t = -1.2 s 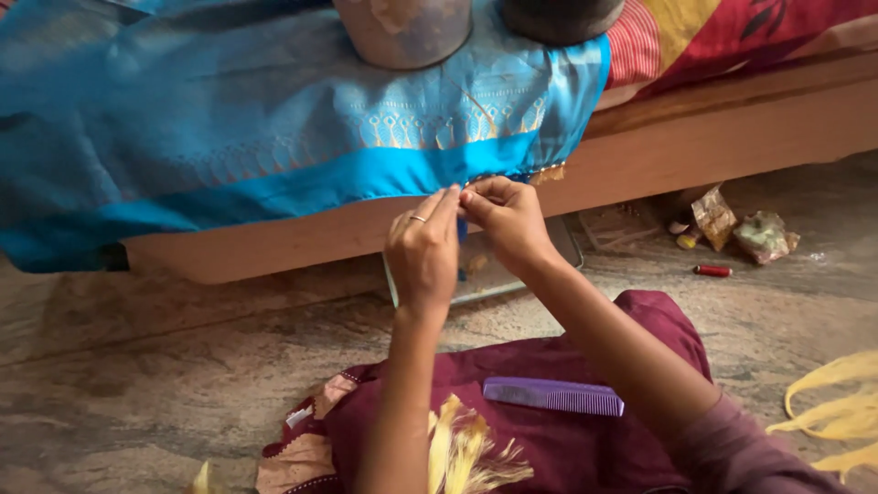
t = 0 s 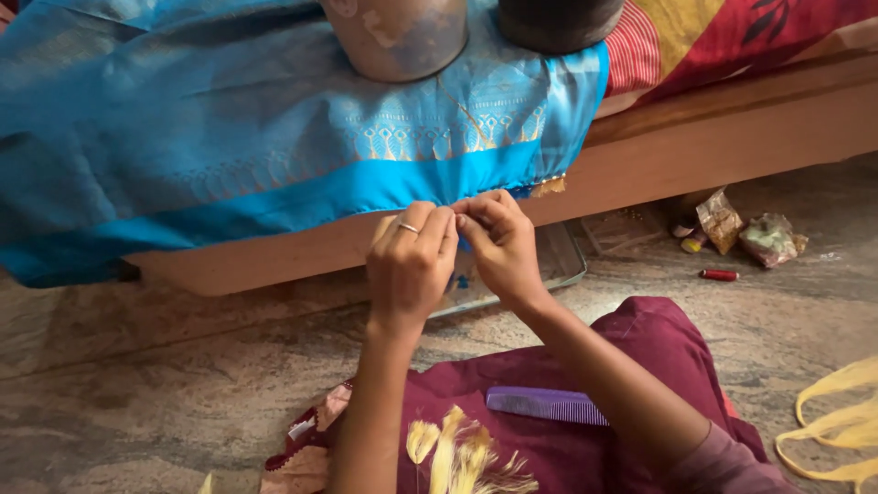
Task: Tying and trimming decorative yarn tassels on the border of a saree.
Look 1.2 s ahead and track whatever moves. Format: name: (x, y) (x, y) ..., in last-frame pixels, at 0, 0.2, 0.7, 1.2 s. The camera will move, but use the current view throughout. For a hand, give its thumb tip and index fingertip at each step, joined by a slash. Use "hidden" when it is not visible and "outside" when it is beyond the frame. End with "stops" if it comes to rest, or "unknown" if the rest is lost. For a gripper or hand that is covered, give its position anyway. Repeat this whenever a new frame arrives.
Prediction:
left hand: (452, 216)/(445, 218) (449, 217)/(443, 216) (446, 215)/(453, 223) (434, 213)/(429, 218)
right hand: (458, 218)/(454, 211) (455, 229)/(448, 213) (459, 225)/(460, 211) (471, 216)/(472, 218)

